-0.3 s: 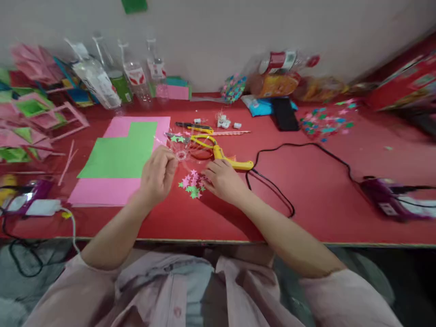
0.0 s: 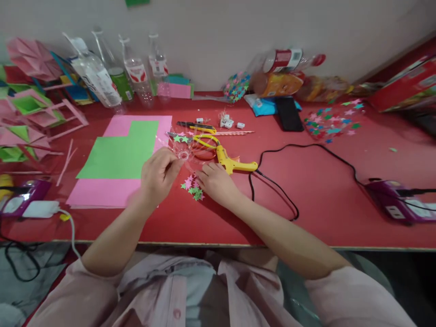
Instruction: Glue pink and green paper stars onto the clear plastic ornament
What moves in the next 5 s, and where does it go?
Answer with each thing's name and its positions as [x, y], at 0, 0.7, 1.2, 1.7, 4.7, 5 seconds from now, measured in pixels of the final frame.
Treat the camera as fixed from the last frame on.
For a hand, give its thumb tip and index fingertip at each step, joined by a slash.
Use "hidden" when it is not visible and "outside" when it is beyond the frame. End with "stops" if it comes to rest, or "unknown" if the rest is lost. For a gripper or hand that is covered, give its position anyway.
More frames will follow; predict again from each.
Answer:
yellow hot glue gun: [230, 163] [230, 163] [230, 163] [225, 157] hidden [234, 156]
pink paper star: hidden [204, 180] [203, 181] [186, 157] [187, 158] [179, 153]
left hand: [181, 158]/[173, 170] [202, 180]/[198, 181] [197, 178]/[196, 185] [180, 161]/[181, 166] [184, 164]/[188, 168] [175, 156]/[175, 162]
right hand: [196, 177]/[198, 177] [207, 175]/[207, 181] [210, 173]/[204, 176] [234, 165]/[228, 155] unknown

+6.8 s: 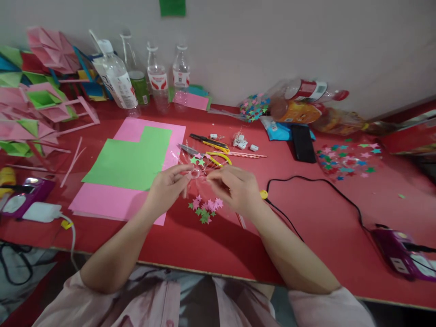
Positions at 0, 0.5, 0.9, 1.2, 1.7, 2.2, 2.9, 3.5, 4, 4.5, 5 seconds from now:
pink paper star: [191, 175] [196, 177] [197, 180] [200, 181] [202, 182] [201, 180] [200, 180] [200, 178] [198, 177] [190, 173] [190, 172]
left hand: [191, 175]/[195, 169] [197, 178]/[199, 174] [196, 180]/[197, 178] [193, 186]/[200, 182] [195, 185]/[202, 183] [195, 185]/[200, 182] [198, 183]/[199, 181] [201, 178]/[200, 181] [197, 175]/[196, 180] [189, 168]/[187, 174] [191, 168]/[185, 173]
right hand: [211, 178]/[207, 182] [208, 180]/[204, 184] [205, 182]/[205, 186] [206, 184]/[205, 188] [207, 183]/[206, 186] [208, 180]/[207, 184] [206, 180]/[206, 184] [204, 179]/[203, 181] [203, 179]/[201, 180] [207, 178]/[203, 178] [224, 172]/[223, 170]

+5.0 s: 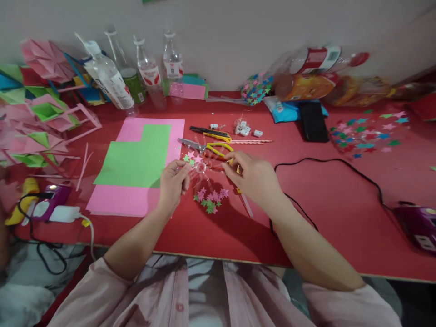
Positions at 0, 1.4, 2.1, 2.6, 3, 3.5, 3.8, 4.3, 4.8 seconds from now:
left hand: [192, 162]/[186, 168] [192, 162]/[189, 169] [193, 166]/[188, 153] [180, 164]/[184, 161] [189, 167]/[189, 159] [183, 162]/[185, 156] [187, 164]/[185, 155] [197, 173]/[191, 153] [188, 165]/[186, 155]
right hand: [225, 163]/[225, 161] [220, 169]/[218, 164] [222, 170]/[218, 163] [220, 171]/[217, 165] [221, 168]/[222, 161] [225, 167]/[224, 160] [222, 171]/[220, 169] [218, 179]/[217, 181] [231, 164]/[227, 166]

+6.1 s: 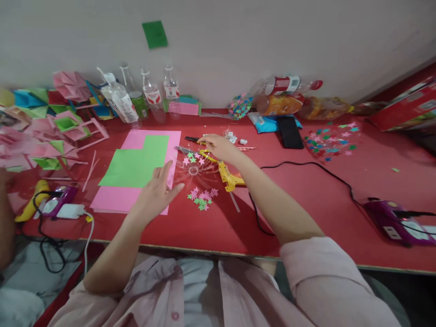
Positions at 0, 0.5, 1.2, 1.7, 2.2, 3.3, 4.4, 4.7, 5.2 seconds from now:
green paper star: hidden hidden hidden hidden hidden hidden [208, 192] [200, 189] [197, 200]
left hand: [181, 182]/[172, 161] [176, 166]/[176, 159] [172, 152]/[169, 146] [181, 175]/[175, 159] [173, 161]/[172, 156] [178, 159]/[175, 167] [206, 194]/[202, 199] [196, 188]/[194, 196] [195, 200]/[192, 208]
right hand: [209, 144]/[197, 142] [213, 155]/[207, 157] [207, 174]/[200, 171] [208, 154]/[201, 149] [208, 160]/[202, 158] [204, 202]/[206, 202] [210, 190]/[213, 194] [210, 194]/[210, 197] [214, 201]/[216, 203]

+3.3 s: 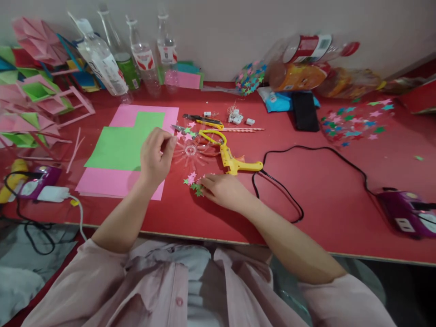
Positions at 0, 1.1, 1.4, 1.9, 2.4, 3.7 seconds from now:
yellow hot glue gun: [234, 163] [234, 163] [234, 163] [234, 163] [234, 163] [252, 143]
green paper star: hidden [207, 178] [199, 173] [195, 186] hidden [187, 154]
left hand: [173, 137]/[169, 147] [206, 179]/[201, 185] [194, 172]/[191, 181] [193, 185]/[189, 194] [199, 187]/[191, 190] [181, 156]/[182, 160]
right hand: [203, 188]/[205, 188] [210, 174]/[213, 180] [210, 180]/[210, 183] [214, 187]/[216, 189] [218, 183]/[218, 186] [252, 157]/[252, 148]

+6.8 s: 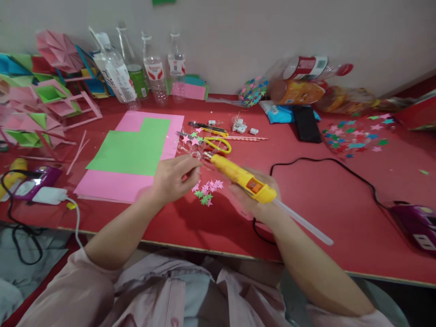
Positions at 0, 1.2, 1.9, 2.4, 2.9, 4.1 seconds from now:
yellow hot glue gun: [245, 180] [257, 173] stops
clear plastic spoked ornament: [196, 155] [196, 155] [199, 151] [201, 159] [199, 162] [200, 163]
left hand: [194, 167]/[199, 170] [201, 170]/[198, 175] [201, 158]/[200, 149] [200, 157]/[201, 150] [197, 156]/[204, 154] [201, 161]/[205, 157]
right hand: [230, 180]/[233, 178] [210, 170]/[208, 173] [216, 138]/[214, 141] [207, 145]/[209, 148] [207, 153]/[206, 154] [206, 154]/[205, 153]

